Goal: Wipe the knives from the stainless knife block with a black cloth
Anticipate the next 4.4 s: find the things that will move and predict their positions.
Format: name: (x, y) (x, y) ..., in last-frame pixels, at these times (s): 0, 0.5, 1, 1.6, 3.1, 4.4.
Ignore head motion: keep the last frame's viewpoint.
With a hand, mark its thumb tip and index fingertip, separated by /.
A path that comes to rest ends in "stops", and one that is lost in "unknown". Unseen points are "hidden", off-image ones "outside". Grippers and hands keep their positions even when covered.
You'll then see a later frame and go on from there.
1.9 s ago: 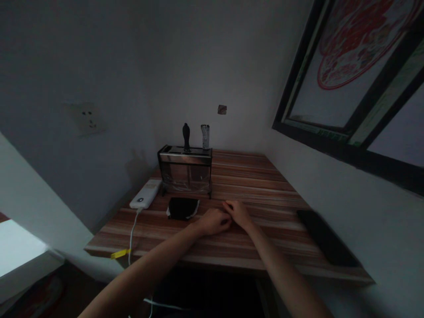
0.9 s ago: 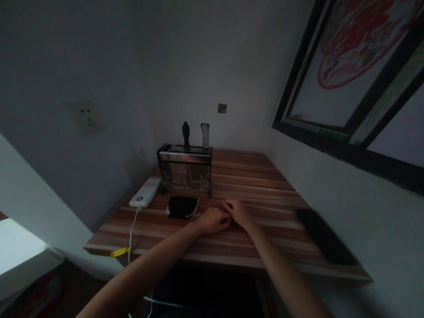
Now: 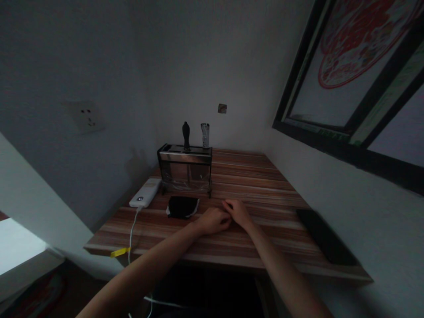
left hand: (228, 223)/(227, 226) (228, 223)/(227, 226) (228, 223)/(226, 226) (228, 223)/(227, 226) (173, 182)/(174, 182) (164, 164)/(167, 159)
right hand: (222, 202)/(224, 211) (222, 202)/(224, 212) (222, 202)/(225, 212) (222, 202)/(225, 212) (218, 199)/(220, 207) (205, 166)/(206, 156)

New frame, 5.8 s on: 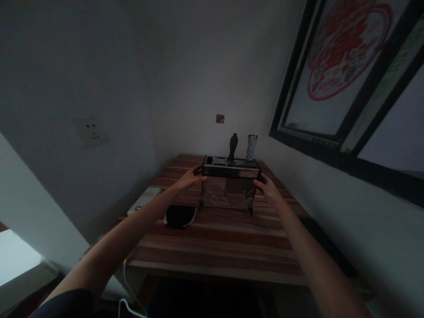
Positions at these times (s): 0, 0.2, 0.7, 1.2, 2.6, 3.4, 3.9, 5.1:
black cloth with white edge: (180, 216) (180, 216) (180, 216) (180, 216) (177, 216) (199, 228) (226, 231) (225, 234)
left hand: (207, 178)/(209, 167) (210, 181)/(210, 167) (209, 184)/(209, 168) (209, 183)/(209, 169) (172, 211)/(176, 204) (195, 220)/(194, 216) (219, 227)/(223, 219) (217, 230)/(219, 223)
right hand: (252, 181)/(252, 172) (254, 183)/(254, 175) (253, 185)/(252, 176) (253, 186)/(252, 177) (188, 211)/(185, 208) (211, 220)/(212, 216) (233, 221)/(233, 218) (219, 159)/(219, 157)

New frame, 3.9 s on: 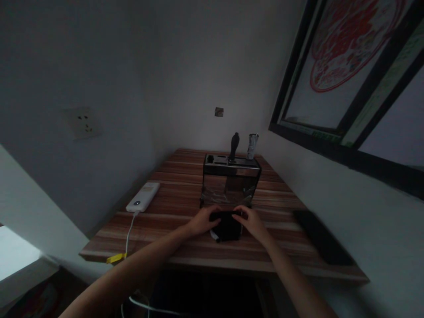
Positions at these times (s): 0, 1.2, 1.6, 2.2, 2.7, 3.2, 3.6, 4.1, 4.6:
black cloth with white edge: (226, 225) (223, 228) (223, 230) (224, 230) (225, 229) (224, 230) (217, 220) (215, 201) (217, 206)
black-handled honing steel: (233, 153) (230, 156) (234, 146) (239, 131) (244, 116) (258, 82) (240, 178) (214, 195) (222, 189)
left hand: (220, 221)/(224, 213) (218, 224)/(220, 218) (218, 225)/(220, 219) (219, 225)/(221, 218) (219, 225)/(222, 218) (220, 223)/(220, 216) (215, 208)/(215, 204) (211, 196)/(213, 192) (210, 201)/(219, 198)
right hand: (234, 216)/(234, 212) (219, 153)/(220, 151) unknown

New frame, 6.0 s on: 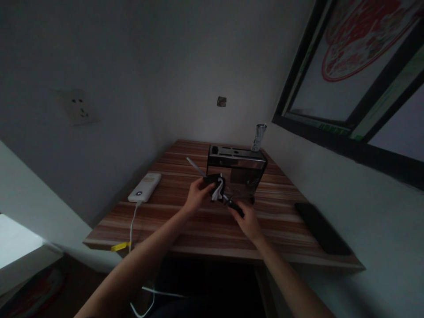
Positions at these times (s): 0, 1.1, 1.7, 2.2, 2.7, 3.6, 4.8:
black cloth with white edge: (215, 186) (220, 191) (226, 199) (227, 199) (225, 197) (192, 169) (227, 198)
left hand: (216, 185)/(215, 182) (220, 190)/(218, 184) (229, 200)/(227, 194) (229, 200)/(226, 194) (226, 198)/(224, 191) (191, 167)/(190, 164) (228, 199)/(226, 192)

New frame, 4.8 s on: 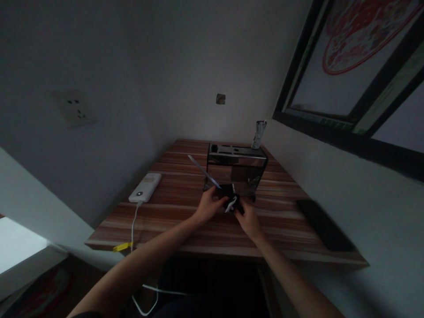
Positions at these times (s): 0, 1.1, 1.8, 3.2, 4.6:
black cloth with white edge: (227, 197) (200, 172) (212, 168) (231, 190) (195, 163)
black-handled honing steel: (217, 185) (216, 188) (223, 186) (225, 180) (218, 187)
left hand: (228, 198)/(226, 191) (198, 171)/(198, 168) (212, 167)/(209, 163) (233, 191)/(231, 182) (194, 161)/(194, 158)

